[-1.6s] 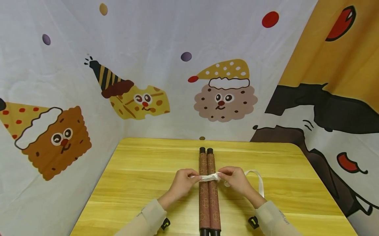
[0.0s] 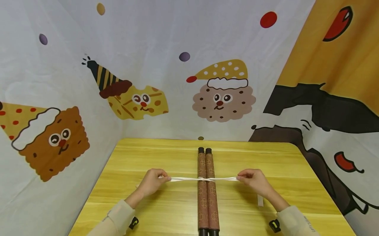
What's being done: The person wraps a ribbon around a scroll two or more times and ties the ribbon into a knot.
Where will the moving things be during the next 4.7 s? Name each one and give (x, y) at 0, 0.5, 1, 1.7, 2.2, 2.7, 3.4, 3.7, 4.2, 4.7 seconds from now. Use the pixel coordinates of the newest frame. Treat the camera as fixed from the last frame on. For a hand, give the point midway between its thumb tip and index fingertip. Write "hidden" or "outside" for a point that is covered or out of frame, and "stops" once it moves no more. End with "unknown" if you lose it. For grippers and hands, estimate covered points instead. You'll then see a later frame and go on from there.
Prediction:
left hand: (170, 180) (169, 182) (169, 183) (175, 178) (193, 180) (190, 188) (190, 176) (193, 169) (199, 166) (201, 169)
right hand: (239, 178) (245, 182) (245, 183) (244, 182) (245, 183) (245, 182) (245, 183) (245, 184) (245, 183) (256, 183)

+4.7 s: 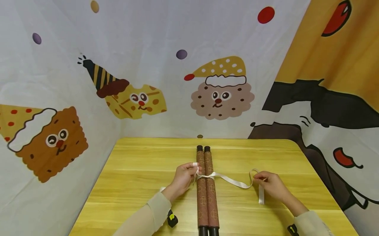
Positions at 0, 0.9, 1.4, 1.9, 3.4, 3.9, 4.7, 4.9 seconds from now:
right hand: (256, 181) (260, 193) (251, 179) (231, 170) (203, 163) (202, 166) stops

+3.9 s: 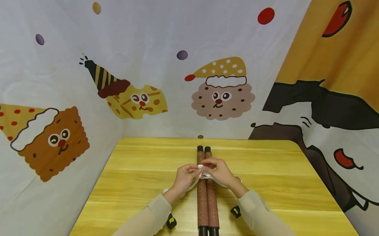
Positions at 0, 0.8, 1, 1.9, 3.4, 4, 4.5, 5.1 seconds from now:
left hand: (202, 170) (195, 166) (196, 170) (195, 172) unknown

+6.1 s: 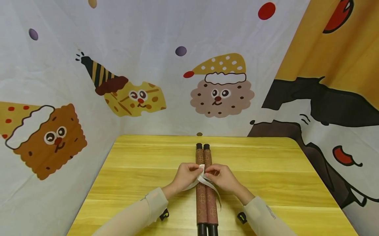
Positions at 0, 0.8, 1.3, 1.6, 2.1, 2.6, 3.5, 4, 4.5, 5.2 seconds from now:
right hand: (205, 175) (215, 191) (228, 193) (235, 193) (246, 193) (258, 193) (273, 188) (277, 180) (239, 183) (208, 184)

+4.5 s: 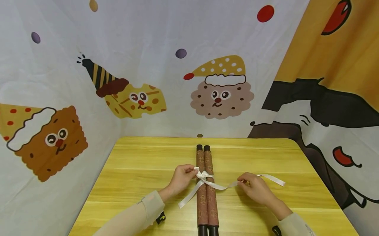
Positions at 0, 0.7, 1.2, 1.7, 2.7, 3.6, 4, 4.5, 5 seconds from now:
right hand: (240, 184) (208, 185) (211, 182) (216, 183) (212, 173) (210, 175) (211, 175) (211, 175) (208, 175)

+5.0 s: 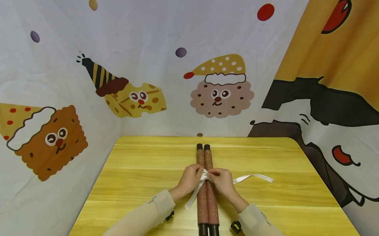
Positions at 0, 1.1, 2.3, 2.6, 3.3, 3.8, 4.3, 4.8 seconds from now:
left hand: (204, 171) (206, 172) (207, 182) (206, 183) (203, 183) (202, 182) (202, 179) (207, 175)

